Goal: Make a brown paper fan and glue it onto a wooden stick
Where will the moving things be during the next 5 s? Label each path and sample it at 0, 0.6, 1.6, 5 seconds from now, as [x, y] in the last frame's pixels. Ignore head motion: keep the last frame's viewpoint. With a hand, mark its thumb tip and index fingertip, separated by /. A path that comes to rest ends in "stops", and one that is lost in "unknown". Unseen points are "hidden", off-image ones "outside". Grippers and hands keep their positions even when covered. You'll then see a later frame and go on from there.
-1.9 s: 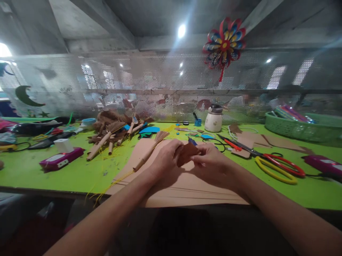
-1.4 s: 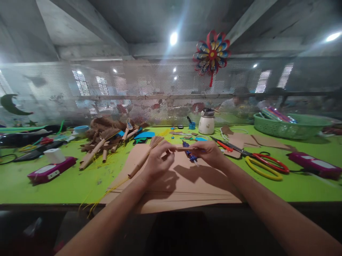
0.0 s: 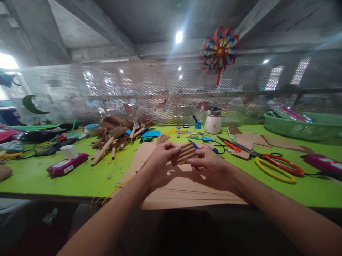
pleated brown paper: [184, 154] [189, 143] [194, 148] [180, 143]
left hand: [181, 148]/[178, 152] [183, 140]/[187, 140] [195, 156]/[196, 151] [180, 142]/[177, 143]
right hand: [189, 164]/[191, 168] [193, 153]/[194, 155] [203, 137]/[204, 146] [208, 149]/[198, 145]

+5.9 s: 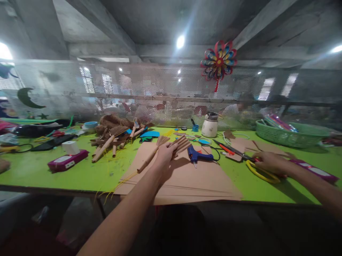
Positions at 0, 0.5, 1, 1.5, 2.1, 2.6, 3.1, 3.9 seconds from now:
pleated brown paper: [181, 144] [182, 144] [181, 137] [176, 130] [184, 134] stops
scissors with yellow and red handles: [252, 161] [251, 159] [246, 150] [198, 164] [200, 167] stops
right hand: [257, 163]/[252, 160] [247, 150]/[245, 156] [234, 149]/[233, 145] [188, 161]/[188, 157] [190, 167]/[189, 161] [192, 165]/[189, 162] [192, 166]/[189, 163] [193, 168]/[189, 164]

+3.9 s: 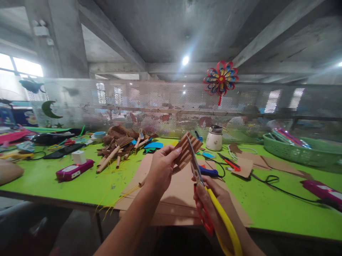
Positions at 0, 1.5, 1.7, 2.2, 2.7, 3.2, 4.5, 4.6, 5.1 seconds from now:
pleated brown paper: [186, 150] [188, 159] [188, 159] [190, 163] [190, 165] [189, 168] [200, 188] [211, 186] [128, 176]
scissors with yellow and red handles: [203, 187] [205, 193] [204, 192] [205, 192] [205, 193] [206, 195] [240, 177] [245, 179] [245, 179]
left hand: [184, 150]/[179, 153] [186, 158]/[183, 161] [186, 159]/[182, 163] [187, 162]/[183, 165] [187, 164]/[185, 168] [188, 166]/[186, 171] [198, 187]/[199, 183] [208, 198]/[209, 194] [132, 175]/[126, 169]
right hand: [196, 186]/[192, 180] [196, 189]/[192, 184] [197, 188]/[193, 185] [198, 189]/[193, 183] [197, 191]/[193, 185] [196, 193]/[193, 187] [233, 172]/[233, 169] [221, 178]/[216, 174] [140, 214]/[144, 205]

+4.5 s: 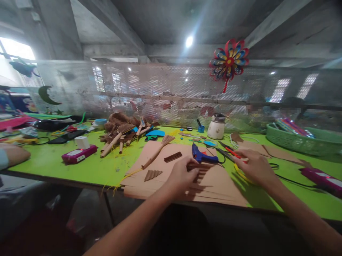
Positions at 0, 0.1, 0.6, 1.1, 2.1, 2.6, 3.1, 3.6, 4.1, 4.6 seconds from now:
pleated brown paper: [200, 171] [211, 169] [129, 159] [135, 161] [215, 160] [205, 153] [196, 146] [195, 147] stops
narrow brown paper strip: [173, 156] [173, 156] [173, 156] [167, 158] [244, 136] [247, 139] hidden hidden hidden hidden
triangular pleated paper scrap: [152, 175] [152, 175] [148, 179] [186, 165] [244, 143] [248, 146] hidden hidden hidden [252, 173]
left hand: [198, 171]/[199, 167] [207, 180]/[209, 177] [133, 157]/[127, 152] [139, 161]/[133, 155] [217, 160]/[217, 158] [212, 142]/[215, 137] [199, 144]/[200, 147] [195, 150]/[193, 153] [196, 154]/[196, 151] [197, 158]/[197, 153]
right hand: [233, 158]/[233, 155] [221, 162]/[216, 159] [143, 193]/[147, 185] [169, 164]/[166, 165] [243, 138]/[241, 140] [247, 142]/[244, 143] [196, 148]/[197, 153] [199, 144]/[199, 148] [199, 146]/[198, 152] [200, 143]/[201, 150]

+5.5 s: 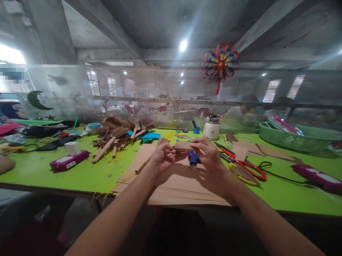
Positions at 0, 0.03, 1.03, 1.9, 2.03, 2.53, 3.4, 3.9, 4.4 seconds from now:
pleated brown paper: [183, 148] [183, 149] [184, 151] [184, 152] [185, 152] [189, 149] [194, 155] [188, 155] [182, 147]
right hand: [194, 149]/[189, 147] [194, 150]/[188, 148] [186, 157]/[190, 164] [193, 148]/[195, 154] [194, 147]/[195, 153] unknown

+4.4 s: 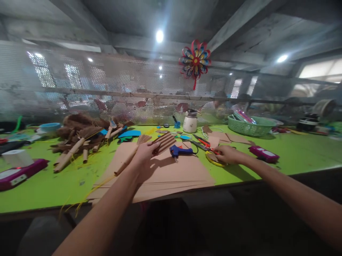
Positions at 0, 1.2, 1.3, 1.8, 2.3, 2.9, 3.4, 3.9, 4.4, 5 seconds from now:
pleated brown paper: [163, 143] [164, 145] [164, 145] [165, 145] [164, 143] [176, 129] [178, 128] [176, 131] [175, 133] [176, 138]
scissors with yellow and red handles: [212, 152] [212, 152] [212, 152] [210, 154] [206, 155] [191, 164] [192, 164] [191, 168] [194, 172] [197, 171]
triangular pleated paper scrap: [215, 156] [203, 131] hidden hidden hidden hidden hidden hidden hidden hidden
left hand: [162, 143]/[162, 144] [162, 145]/[158, 151] unknown
right hand: [218, 156]/[214, 155] [198, 128]/[202, 133] [197, 132]/[202, 136] [220, 160]/[211, 149] unknown

